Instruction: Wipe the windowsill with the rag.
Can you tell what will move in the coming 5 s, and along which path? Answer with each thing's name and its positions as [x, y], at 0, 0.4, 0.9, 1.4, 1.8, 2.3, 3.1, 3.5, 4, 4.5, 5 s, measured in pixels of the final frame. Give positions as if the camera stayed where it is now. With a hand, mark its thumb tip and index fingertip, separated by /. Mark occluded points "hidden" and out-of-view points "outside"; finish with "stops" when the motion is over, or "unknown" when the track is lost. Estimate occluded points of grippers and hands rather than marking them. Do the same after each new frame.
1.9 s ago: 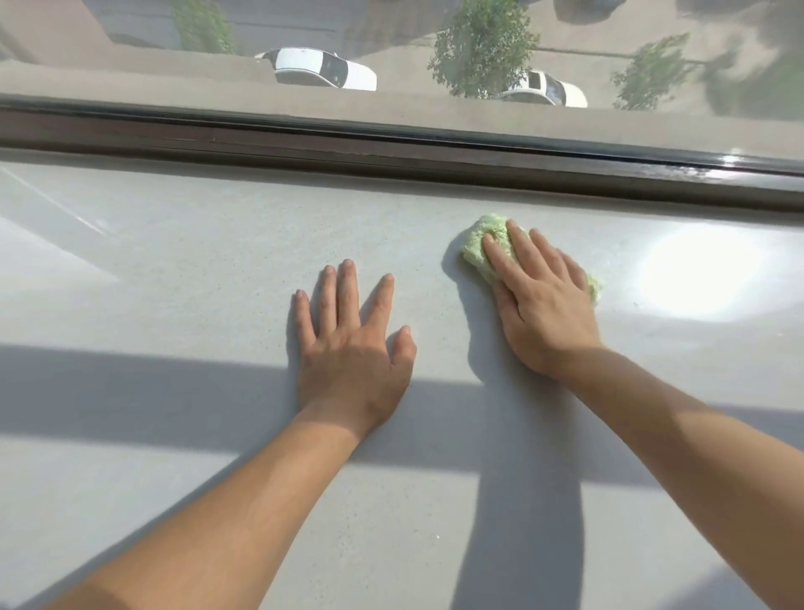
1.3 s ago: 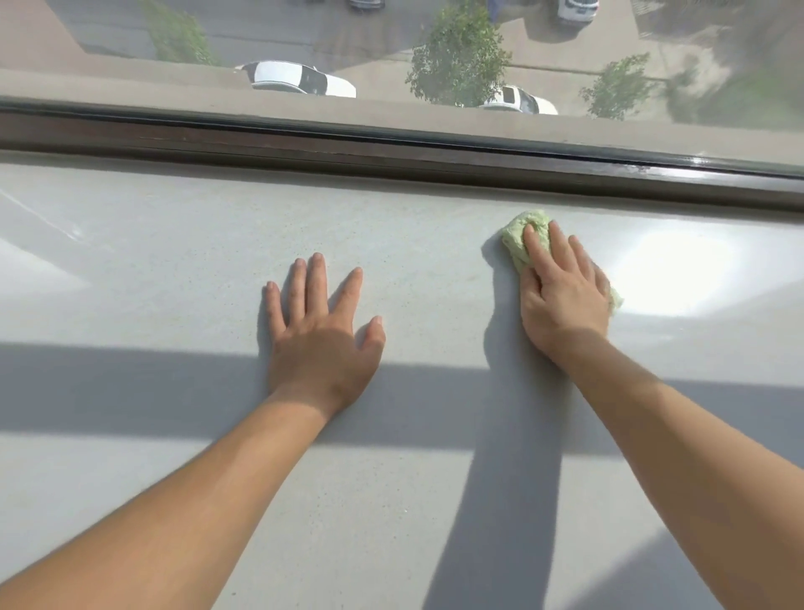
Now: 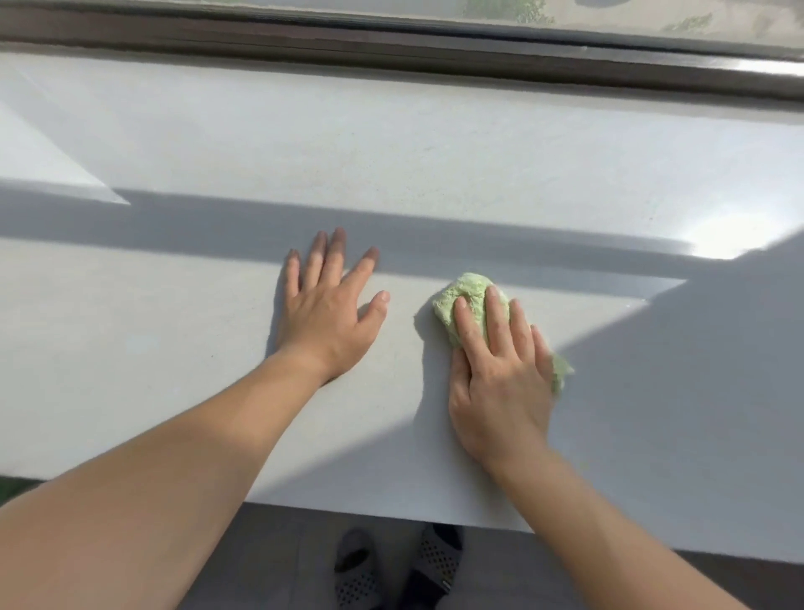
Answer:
light green rag: [475, 304] [459, 342] [459, 365] [490, 295] [493, 236] [496, 183] [633, 113] [654, 141] [646, 191] [603, 283] [574, 393]
left hand: [380, 290]/[371, 246] [370, 295]/[379, 268] [399, 292]/[392, 255] [430, 253]/[415, 211] [434, 259]/[418, 217] [447, 198]/[432, 162] [489, 213]/[487, 173] [499, 213]/[488, 173] [562, 313]/[537, 268] [539, 285]/[517, 240] [530, 279]/[520, 254]
right hand: [467, 351]/[465, 303] [455, 397]/[453, 343] [466, 415]/[454, 363] [502, 342]/[481, 302] [502, 277]/[484, 241] [509, 216]/[488, 184] [633, 137]/[635, 109] [649, 168]/[648, 136] [646, 230]/[638, 191] [613, 338]/[595, 287] [593, 450]/[567, 399]

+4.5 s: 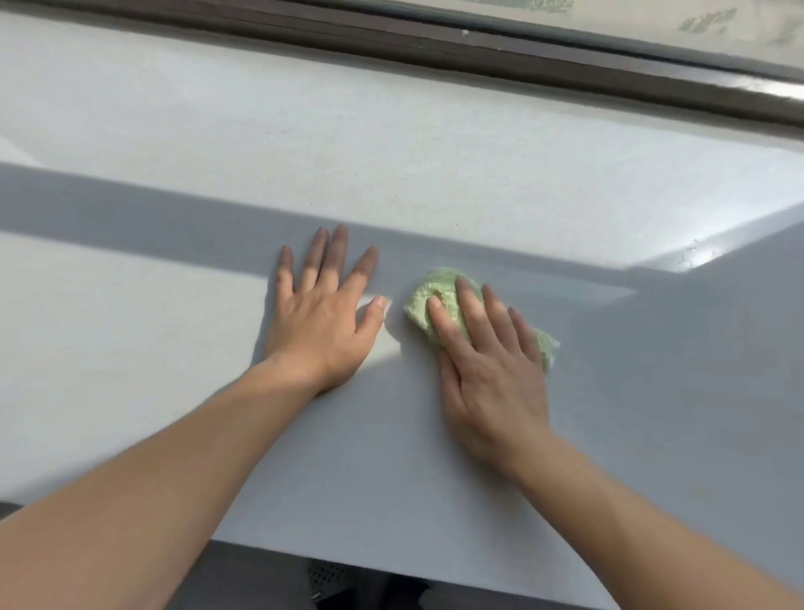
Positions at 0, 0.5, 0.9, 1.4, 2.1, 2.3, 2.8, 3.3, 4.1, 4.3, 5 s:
light green rag: [447, 299] [396, 415] [415, 450] [532, 425] [558, 319] [604, 238] [619, 156] [569, 103] [664, 121] [597, 184] [677, 211]
left hand: [377, 296]/[368, 244] [369, 289]/[372, 260] [361, 389]/[362, 335] [435, 380]/[429, 330] [485, 331]/[474, 282] [483, 332]/[472, 283] [504, 242]/[494, 199] [505, 224]/[495, 181] [523, 215]/[516, 171] [523, 213]/[514, 170] [546, 324]/[518, 279]
right hand: [451, 359]/[438, 302] [409, 477]/[384, 422] [416, 512]/[400, 455] [540, 475]/[527, 419] [557, 370]/[543, 318] [603, 278]/[593, 232] [615, 191]/[618, 150] [559, 145]/[559, 102] [661, 148]/[662, 116] [598, 219]/[584, 187] [675, 246]/[672, 207]

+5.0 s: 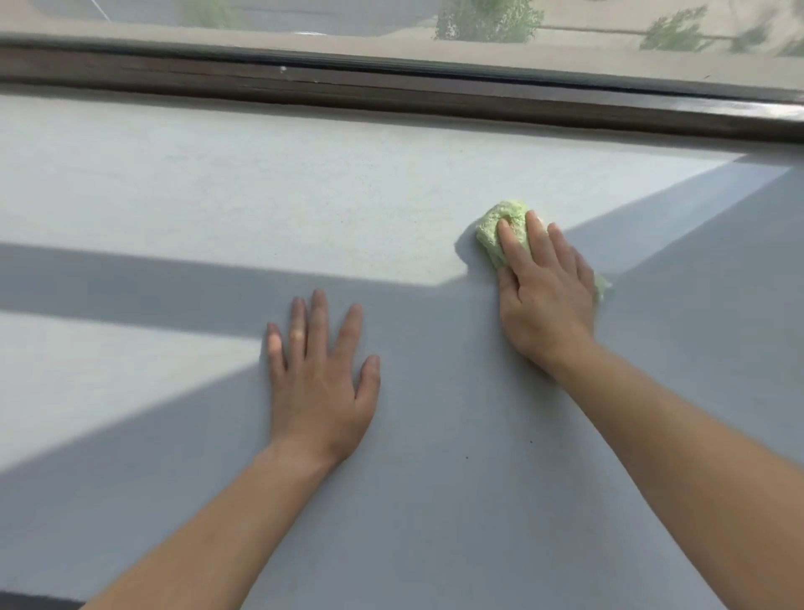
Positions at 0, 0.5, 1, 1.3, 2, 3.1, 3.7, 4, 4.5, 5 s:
light green rag: [507, 226] [482, 341] [438, 513] [555, 488] [573, 538] [588, 208] [539, 156] [677, 139] [634, 212] [661, 297]
left hand: [368, 360]/[349, 311] [367, 372]/[353, 319] [375, 458]/[384, 397] [397, 471]/[386, 398] [502, 401]/[485, 341] [511, 302]/[487, 259] [529, 260]/[503, 212] [529, 260]/[504, 210] [530, 265]/[507, 214] [609, 406]/[570, 345]
right hand: [509, 264]/[506, 222] [476, 392]/[471, 336] [447, 584]/[426, 514] [548, 549]/[546, 477] [599, 594]/[561, 535] [586, 246]/[572, 203] [553, 184]/[532, 154] [672, 171]/[672, 138] [640, 255]/[624, 210] [677, 348]/[646, 297]

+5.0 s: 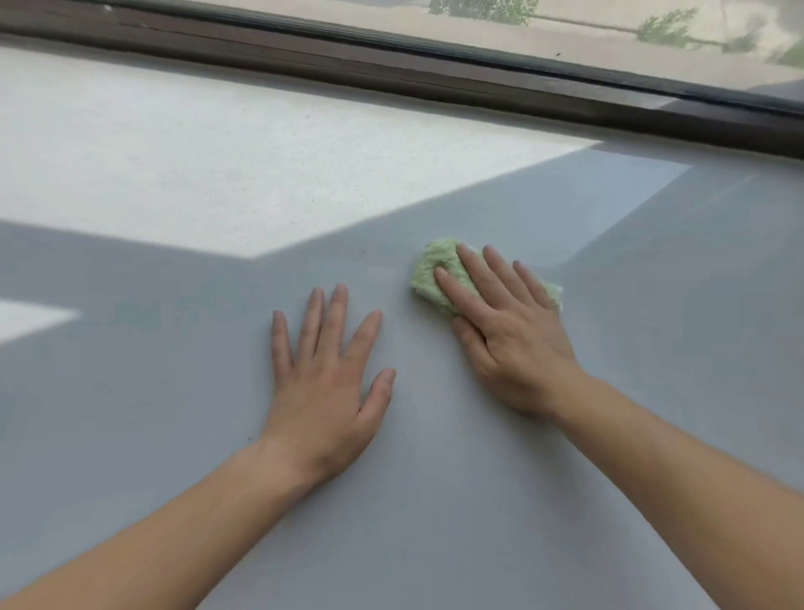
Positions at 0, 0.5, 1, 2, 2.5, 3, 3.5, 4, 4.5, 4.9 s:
light green rag: [452, 269] [484, 297] [510, 370] [527, 548] [556, 507] [557, 388] [576, 281] [590, 162] [535, 121] [653, 141]
left hand: [384, 369]/[370, 311] [390, 366]/[373, 302] [386, 367]/[375, 303] [389, 493]/[381, 431] [486, 393]/[479, 337] [492, 399]/[476, 336] [494, 375]/[470, 335] [479, 277]/[459, 222] [490, 250]/[473, 198] [520, 253]/[505, 203]
right hand: [461, 318]/[442, 269] [496, 343]/[478, 295] [511, 424]/[499, 367] outside/[521, 543] [560, 576]/[543, 511] [575, 436]/[549, 386] [588, 324]/[568, 278] [589, 203]/[585, 157] [533, 161]/[523, 122] [659, 171]/[660, 131]

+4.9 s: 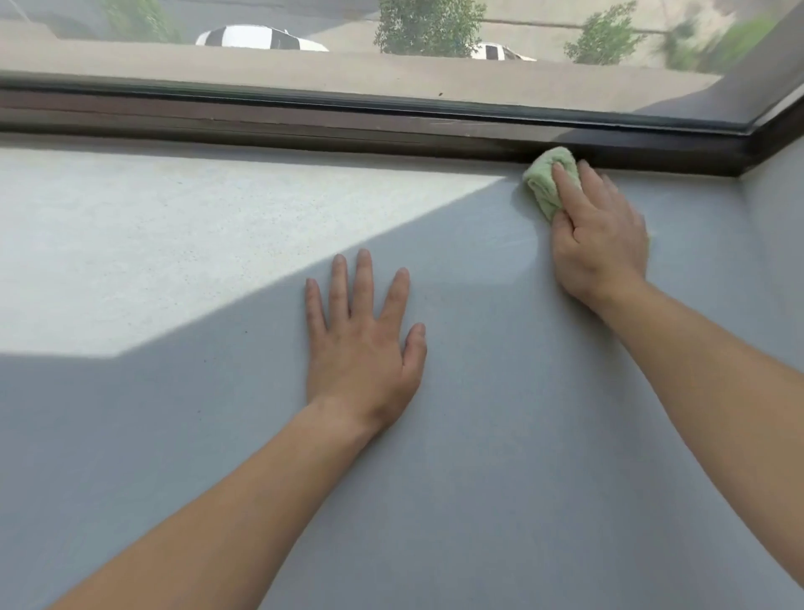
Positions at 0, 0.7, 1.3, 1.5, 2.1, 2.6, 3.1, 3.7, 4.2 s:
light green rag: [554, 177] [503, 287] [559, 279] [514, 430] [617, 561] [707, 605] [724, 496] [615, 384] [614, 254]
left hand: [416, 323]/[399, 265] [422, 350]/[401, 299] [460, 466]/[434, 395] [460, 465]/[436, 395] [496, 606]/[473, 517] [504, 594]/[479, 514] [546, 512]/[527, 441] [543, 442]/[518, 388] [555, 318]/[545, 265]
right hand: [564, 210]/[561, 166] [527, 319]/[496, 281] [565, 320]/[552, 270] [531, 495]/[504, 433] outside/[603, 555] outside/[693, 589] [714, 550]/[711, 477] [629, 441]/[596, 385] [625, 291]/[607, 246]

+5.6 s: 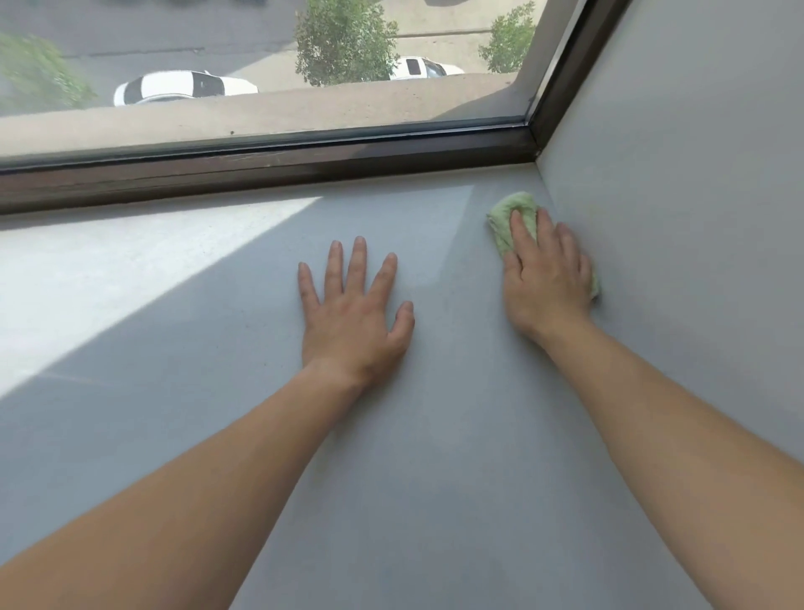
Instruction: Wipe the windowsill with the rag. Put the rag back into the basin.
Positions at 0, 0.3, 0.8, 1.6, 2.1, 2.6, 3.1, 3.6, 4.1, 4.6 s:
light green rag: [519, 218] [501, 280] [549, 291] [556, 463] [588, 515] outside outside outside hidden hidden
left hand: [404, 302]/[388, 252] [401, 311]/[386, 262] [409, 458]/[396, 394] [451, 607]/[433, 522] outside/[437, 569] outside outside outside unknown
right hand: [511, 255]/[517, 214] [502, 326]/[502, 277] [538, 331]/[553, 287] [562, 533]/[543, 463] [614, 577]/[579, 503] outside outside outside unknown

